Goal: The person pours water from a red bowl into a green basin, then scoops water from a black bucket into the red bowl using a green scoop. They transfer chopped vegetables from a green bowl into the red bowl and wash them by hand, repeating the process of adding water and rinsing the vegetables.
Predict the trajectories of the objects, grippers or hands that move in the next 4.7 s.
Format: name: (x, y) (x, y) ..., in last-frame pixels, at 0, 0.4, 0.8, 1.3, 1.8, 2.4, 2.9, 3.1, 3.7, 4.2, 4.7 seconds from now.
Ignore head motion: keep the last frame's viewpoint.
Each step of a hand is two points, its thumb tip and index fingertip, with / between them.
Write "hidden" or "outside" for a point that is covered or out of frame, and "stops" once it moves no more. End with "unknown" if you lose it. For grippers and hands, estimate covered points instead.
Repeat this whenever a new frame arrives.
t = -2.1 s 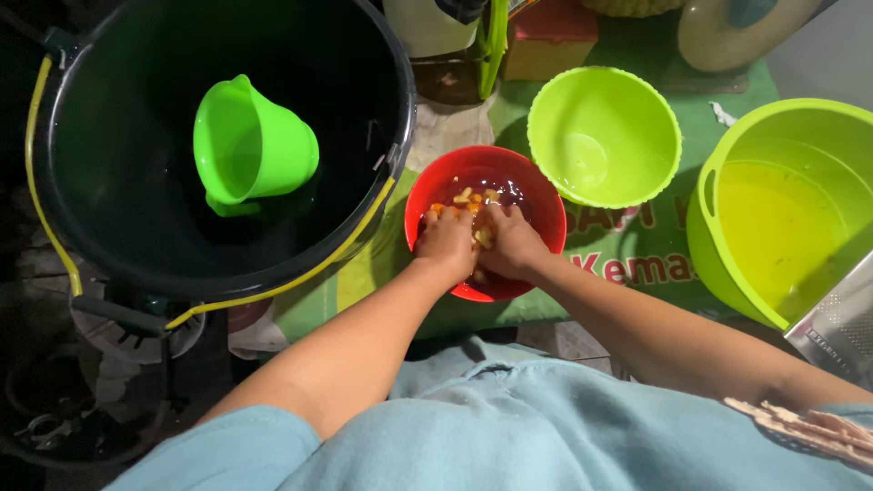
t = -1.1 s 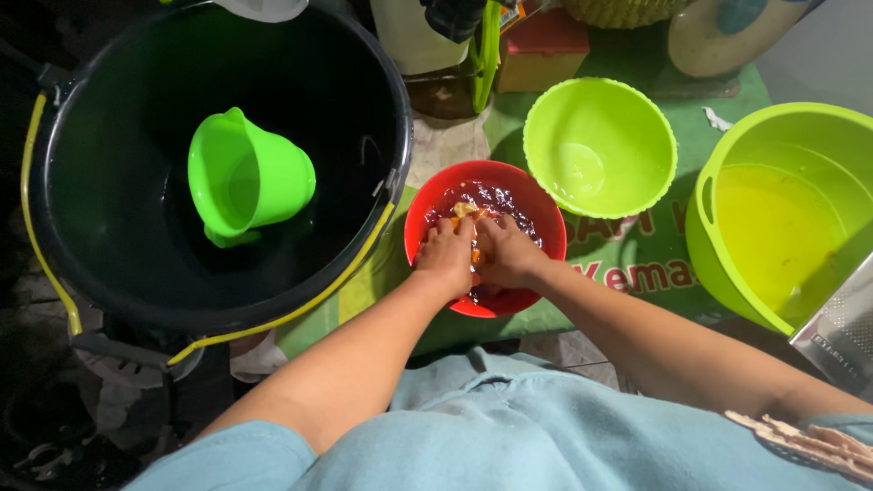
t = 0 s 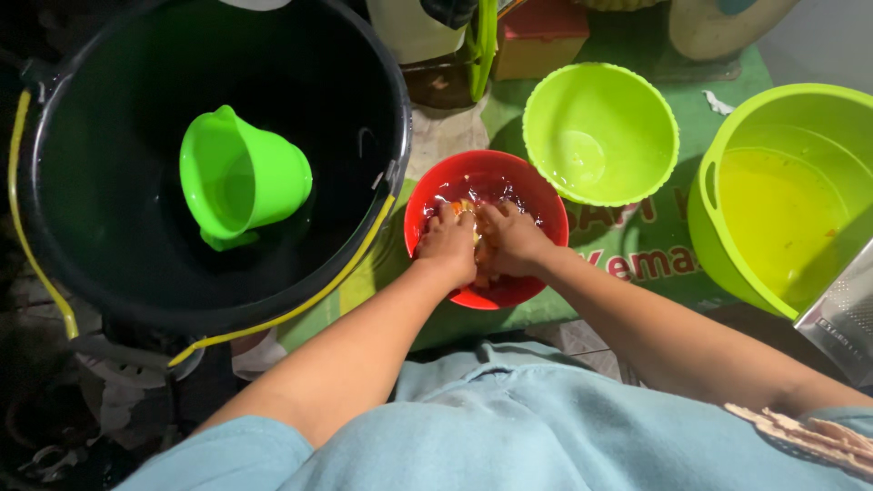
left hand: (470, 270)/(466, 216) (469, 231)/(451, 216) (482, 259)/(462, 193) (474, 274)/(462, 220) (480, 257)/(461, 205) (466, 265)/(463, 208) (478, 256)/(463, 187) (474, 282)/(462, 200) (474, 229)/(449, 203) (493, 281)/(464, 195) (473, 240)/(461, 215)
right hand: (481, 268)/(480, 207) (478, 236)/(484, 233) (486, 252)/(476, 183) (483, 259)/(488, 221) (490, 258)/(484, 187) (480, 268)/(489, 227) (486, 243)/(475, 177) (493, 284)/(472, 201) (482, 237)/(487, 217) (501, 278)/(475, 191) (481, 254)/(483, 222)

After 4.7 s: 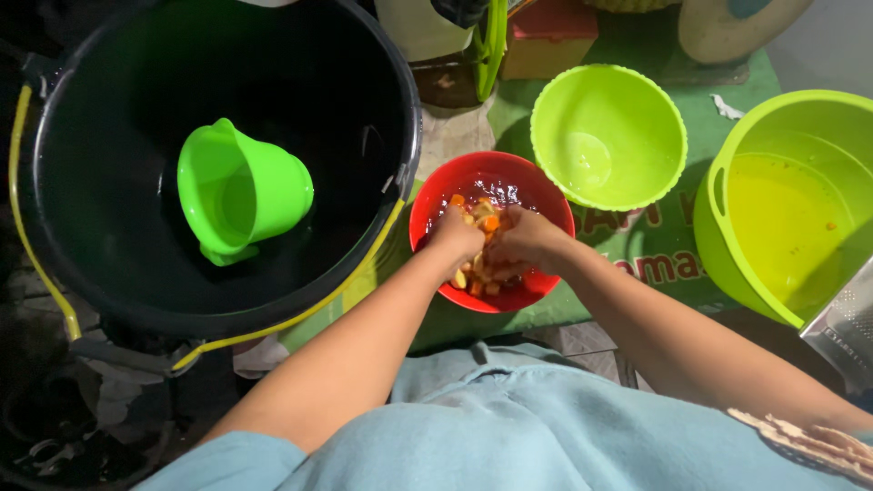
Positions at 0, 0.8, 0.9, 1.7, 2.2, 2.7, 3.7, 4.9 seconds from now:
left hand: (475, 238)/(462, 212) (476, 270)/(466, 211) (476, 270)/(462, 212) (477, 277)/(463, 204) (474, 238)/(448, 208) (479, 286)/(459, 203) (481, 282)/(464, 200) (473, 269)/(458, 198)
right hand: (484, 254)/(486, 220) (491, 264)/(494, 211) (490, 270)/(495, 222) (497, 277)/(467, 218) (485, 242)/(484, 215) (494, 281)/(473, 209) (497, 270)/(467, 195) (493, 272)/(464, 214)

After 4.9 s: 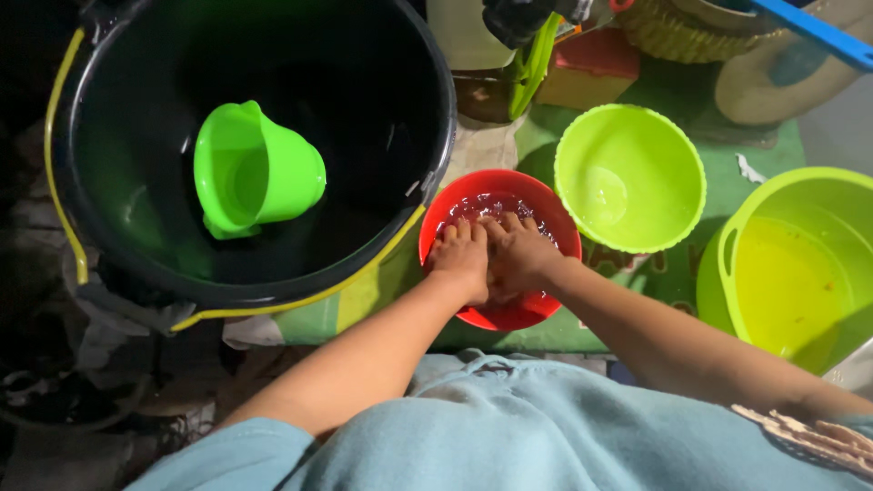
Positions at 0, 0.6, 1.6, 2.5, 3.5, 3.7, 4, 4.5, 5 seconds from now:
chopped carrot and potato pieces: (492, 267) (497, 251) (485, 248) (483, 245) (488, 257) (491, 262) (471, 246) (490, 262) (473, 246)
left hand: (477, 293)/(475, 221) (482, 246)/(449, 218) (472, 250)/(436, 213) (468, 248)/(440, 218) (473, 250)/(436, 206) (483, 276)/(445, 214) (472, 297)/(454, 243) (475, 260)/(440, 211) (474, 294)/(462, 248)
right hand: (496, 300)/(477, 237) (504, 245)/(499, 214) (491, 250)/(489, 215) (489, 236)/(484, 220) (493, 255)/(476, 200) (491, 263)/(455, 199) (495, 292)/(472, 231) (469, 248)/(457, 190) (469, 238)/(471, 248)

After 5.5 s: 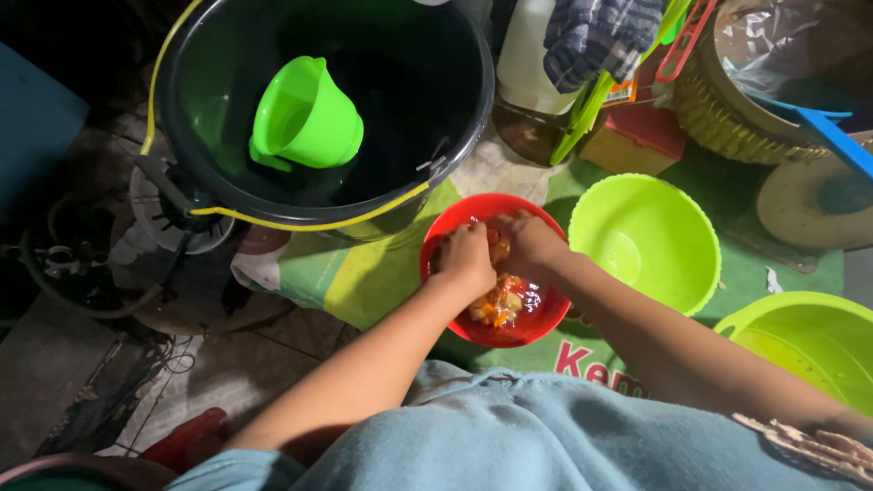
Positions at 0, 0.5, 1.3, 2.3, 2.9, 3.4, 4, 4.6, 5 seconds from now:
chopped carrot and potato pieces: (499, 284) (491, 266) (499, 282) (496, 271) (500, 267) (506, 276) (509, 266) stops
left hand: (486, 273)/(480, 232) (467, 295)/(466, 267) (477, 292)/(476, 255) (476, 277)/(480, 252) (483, 300)/(487, 247) (489, 259)/(486, 247) (475, 298)/(484, 216) (469, 303)/(484, 230) (469, 303)/(485, 231)
right hand: (488, 272)/(483, 224) (489, 286)/(491, 270) (485, 300)/(487, 266) (506, 280)/(502, 276) (491, 313)/(502, 241) (526, 252)/(521, 249) (525, 253)/(527, 243) (617, 257)/(616, 250) (615, 268)/(621, 255)

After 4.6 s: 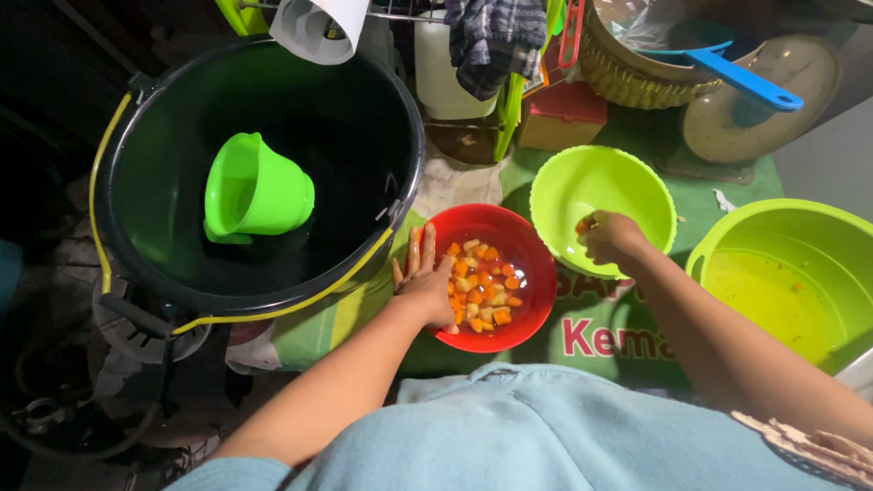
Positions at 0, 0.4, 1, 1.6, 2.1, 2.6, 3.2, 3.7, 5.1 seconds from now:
left hand: (452, 333)/(446, 256) (452, 333)/(447, 256) (475, 328)/(466, 256) (463, 306)/(464, 285) (470, 335)/(471, 274) (473, 286)/(466, 266) (472, 320)/(476, 285) (475, 290)/(467, 249) (469, 305)/(473, 263)
right hand: (580, 239)/(578, 232) (583, 249)/(585, 234) (504, 319)/(481, 258) (485, 313)/(494, 293) (492, 336)/(477, 267) (493, 289)/(489, 275) (485, 327)/(477, 299) (490, 265)/(497, 239) (480, 291)/(470, 282)

